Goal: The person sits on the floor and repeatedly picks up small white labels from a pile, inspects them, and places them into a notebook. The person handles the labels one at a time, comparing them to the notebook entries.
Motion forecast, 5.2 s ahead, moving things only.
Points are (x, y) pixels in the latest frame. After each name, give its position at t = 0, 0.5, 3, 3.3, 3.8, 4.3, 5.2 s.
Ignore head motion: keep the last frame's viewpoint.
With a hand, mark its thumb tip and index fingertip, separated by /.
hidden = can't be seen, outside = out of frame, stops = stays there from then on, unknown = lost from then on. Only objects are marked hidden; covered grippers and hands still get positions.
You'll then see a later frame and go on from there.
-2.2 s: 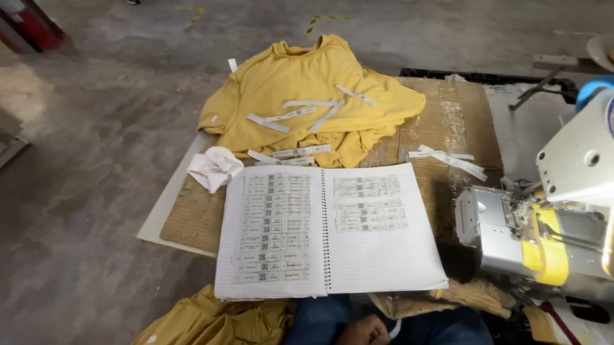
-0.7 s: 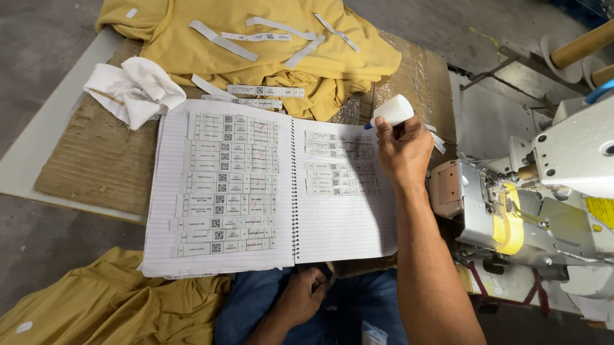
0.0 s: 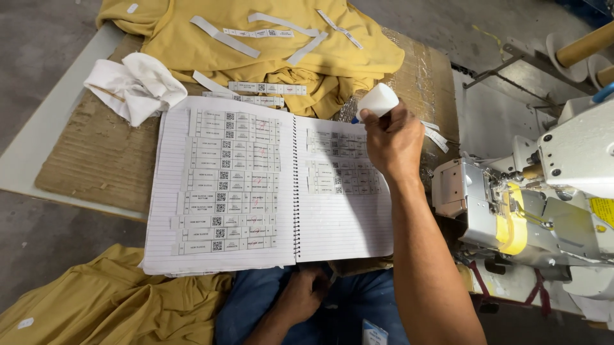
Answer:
white QR label strip: hidden hidden hidden hidden (357, 160) (344, 121) (367, 152)

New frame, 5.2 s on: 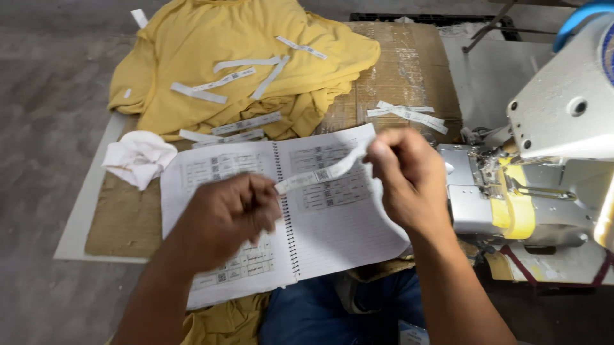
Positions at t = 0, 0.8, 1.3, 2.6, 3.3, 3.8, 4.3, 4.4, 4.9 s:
white QR label strip: (321, 175) outside outside (326, 140) (322, 138) (322, 139) (323, 142) (323, 153) (386, 226)
left hand: (278, 213)/(280, 198) outside/(421, 334) outside/(392, 330) (292, 147)/(293, 158) (296, 149)/(288, 153) (293, 151)/(291, 149) (288, 155)/(277, 173) (279, 164)/(274, 179) (384, 281)/(368, 244)
right hand: (377, 146)/(371, 152) outside outside (363, 134)/(360, 140) (353, 133)/(357, 137) (353, 134)/(357, 139) (363, 139)/(361, 147) (367, 149)/(365, 157) (423, 226)/(415, 236)

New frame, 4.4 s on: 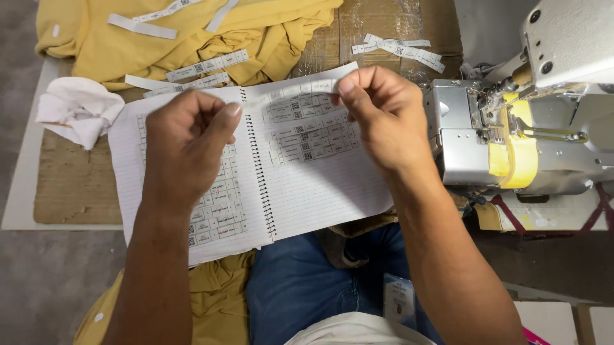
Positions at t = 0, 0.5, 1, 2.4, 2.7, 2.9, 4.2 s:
white QR label strip: (288, 91) (352, 168) (393, 198) (428, 252) (355, 263) (326, 279) (300, 79)
left hand: (235, 107)/(230, 126) (355, 238)/(339, 196) (418, 235)/(406, 229) outside outside (208, 322)/(210, 288) (265, 85)/(264, 90)
right hand: (343, 85)/(340, 94) (402, 173)/(394, 185) (451, 211)/(429, 220) (456, 266)/(443, 269) (412, 275)/(407, 275) (360, 297)/(360, 299) (337, 75)/(337, 77)

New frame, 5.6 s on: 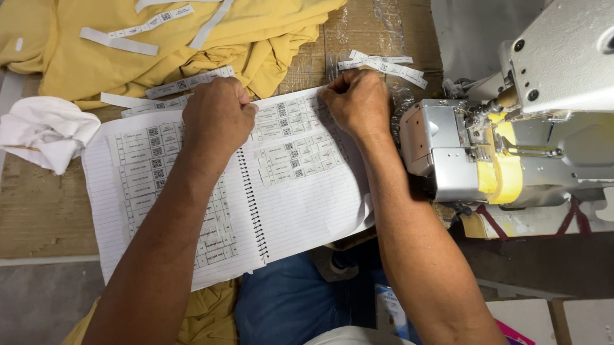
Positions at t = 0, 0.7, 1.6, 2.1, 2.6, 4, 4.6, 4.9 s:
white QR label strip: (286, 99) (299, 94) (292, 102) stops
white QR label strip: (190, 82) (190, 82) (190, 82) (190, 82) (190, 82) (205, 79) (215, 70) (272, 133)
left hand: (249, 108)/(247, 107) (270, 94)/(274, 87) (348, 195)/(350, 176) (326, 257)/(326, 259) (357, 294)/(357, 299) (185, 96)/(182, 79) (193, 91)/(190, 91) (269, 170)/(271, 167)
right hand: (330, 95)/(327, 94) (349, 225)/(338, 198) (359, 264)/(355, 266) (347, 258)/(341, 262) (346, 256)/(342, 252) (339, 261)/(348, 270) (338, 261)/(347, 270) (346, 263)/(347, 267)

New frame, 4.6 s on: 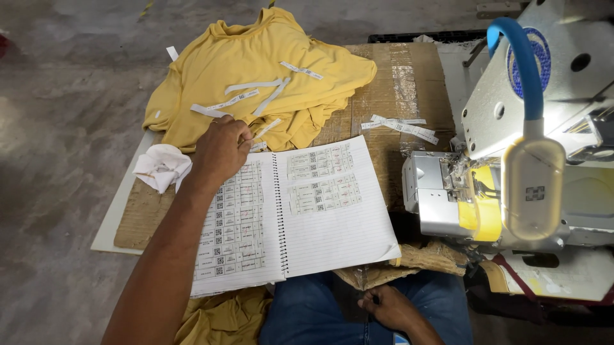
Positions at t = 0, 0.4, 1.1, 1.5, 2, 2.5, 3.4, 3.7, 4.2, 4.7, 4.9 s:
white QR label strip: (265, 129) (290, 170) (388, 322) (380, 324) (356, 289) (328, 218) (328, 218) (327, 218) (335, 215) stops
left hand: (249, 143)/(247, 143) (286, 195)/(288, 193) (374, 336)/(382, 332) (362, 335)/(365, 328) (329, 294)/(330, 289) (300, 220)/(300, 217) (301, 221)/(297, 215) (301, 222)/(291, 203) (283, 210)/(281, 202) (359, 246)/(358, 208) (367, 254)/(354, 213)
right hand: (359, 302)/(367, 312) (364, 302)/(365, 307) (403, 313)/(399, 317) (404, 315)/(402, 318) (391, 284)/(392, 286) (357, 212)/(365, 213) (358, 209)/(366, 216) (362, 211)/(373, 207) (411, 258)/(414, 255) (389, 304)/(389, 296) (387, 303)/(388, 295)

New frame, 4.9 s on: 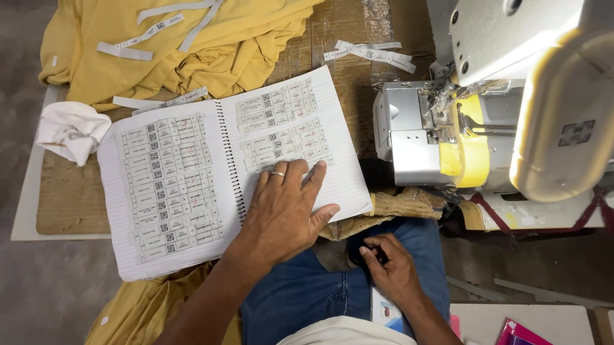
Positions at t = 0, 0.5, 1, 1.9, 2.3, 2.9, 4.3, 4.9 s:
white QR label strip: (137, 103) (137, 103) (149, 104) (357, 255) (364, 301) (332, 290) stops
left hand: (337, 208)/(320, 164) (313, 177)/(301, 149) (138, 104)/(127, 96) (326, 270)/(338, 268) (329, 317)/(335, 307) (295, 301)/(289, 308) (289, 307)/(290, 298) (299, 300)/(283, 298)
right hand: (364, 250)/(364, 242) (368, 249)/(367, 242) (365, 246)/(365, 240) (379, 281)/(365, 266) unknown

